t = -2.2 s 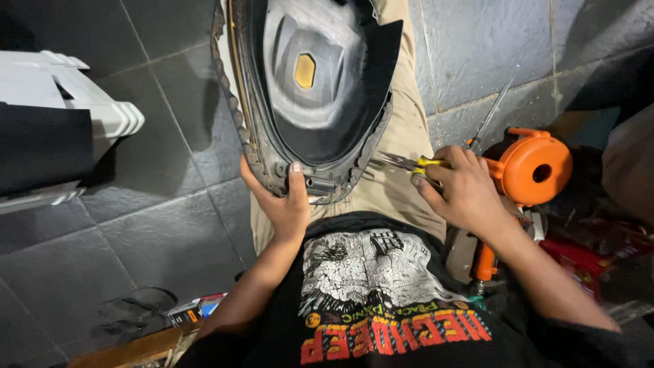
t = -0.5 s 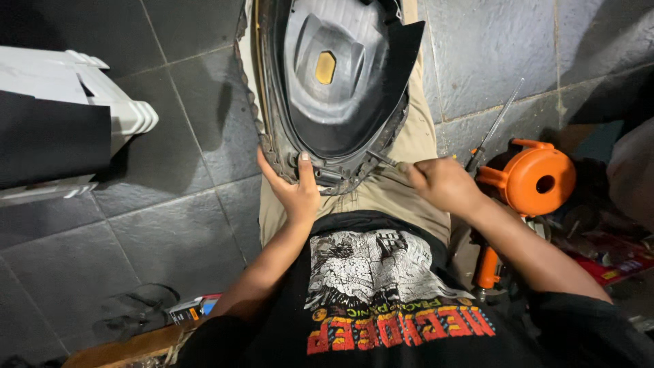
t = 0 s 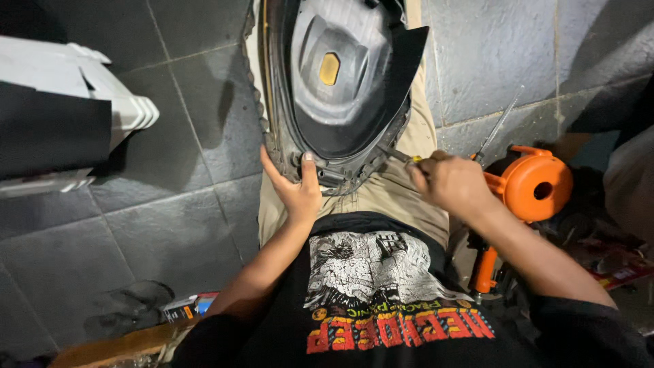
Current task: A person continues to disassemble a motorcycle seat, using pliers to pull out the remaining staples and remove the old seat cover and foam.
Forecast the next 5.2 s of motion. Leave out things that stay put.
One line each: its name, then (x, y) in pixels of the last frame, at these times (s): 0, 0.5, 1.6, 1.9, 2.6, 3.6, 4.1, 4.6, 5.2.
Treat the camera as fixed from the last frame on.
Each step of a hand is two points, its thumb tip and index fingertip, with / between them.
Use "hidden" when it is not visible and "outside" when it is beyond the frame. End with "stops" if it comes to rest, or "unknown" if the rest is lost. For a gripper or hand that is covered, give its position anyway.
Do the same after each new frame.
yellow-handled needle-nose pliers: (412, 160) (418, 170) (413, 165) (407, 184) (402, 182) (396, 183) (422, 183) (424, 192) (390, 188)
right hand: (414, 178)/(427, 182) (421, 192)/(433, 190) (413, 187)/(430, 186) (415, 202)/(425, 201) (405, 203)/(418, 198) (393, 200)/(407, 203) (424, 208)/(438, 203) (432, 210)/(447, 218) (391, 206)/(415, 209)

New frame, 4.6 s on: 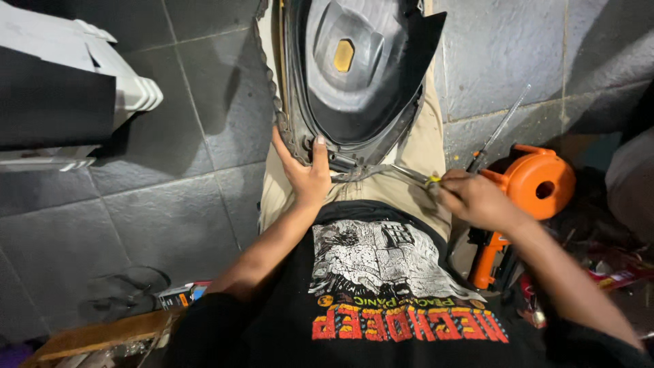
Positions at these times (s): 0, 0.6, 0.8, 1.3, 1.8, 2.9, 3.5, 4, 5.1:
motorcycle seat with black plastic base: (344, 66) (343, 68) (352, 65) (371, 68) (368, 63) (368, 56) (373, 57) (380, 59) (382, 57)
yellow-handled needle-nose pliers: (430, 182) (397, 177) (404, 191) (423, 214) (442, 186) (425, 216) (439, 175) (441, 176) (417, 190)
left hand: (323, 144)/(278, 130) (317, 138)/(273, 123) (321, 137)/(279, 122) (354, 150)/(310, 136) (348, 153)/(309, 137) (348, 144)/(302, 133) (356, 173)/(313, 133) (355, 182)/(307, 126) (361, 183)/(369, 139)
right hand: (438, 200)/(453, 209) (397, 194)/(421, 199) (414, 190)/(426, 216) (434, 215)/(438, 250) (441, 211)/(454, 210) (419, 235)/(424, 248) (441, 200)/(460, 197) (440, 199)/(458, 198) (425, 194)/(425, 208)

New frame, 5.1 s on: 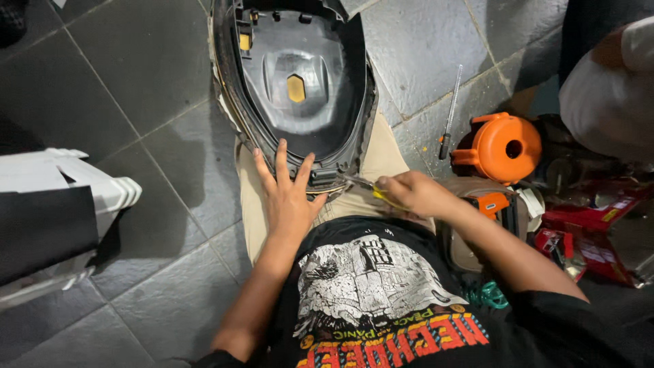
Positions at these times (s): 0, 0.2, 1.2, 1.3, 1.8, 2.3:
motorcycle seat with black plastic base: (295, 89) (295, 88) (295, 91) (297, 86) (310, 72) (334, 46)
yellow-handled needle-nose pliers: (376, 188) (387, 196) (559, 87) hidden hidden hidden
left hand: (323, 200)/(311, 159) (325, 197)/(303, 154) (286, 207)/(300, 165) (299, 181)/(322, 155) (329, 189)/(330, 168) (350, 145)/(319, 121)
right hand: (384, 189)/(391, 202) (391, 191)/(398, 213) (510, 116)/(501, 114) (481, 109)/(472, 109) (404, 116)/(390, 110) (428, 97)/(419, 84)

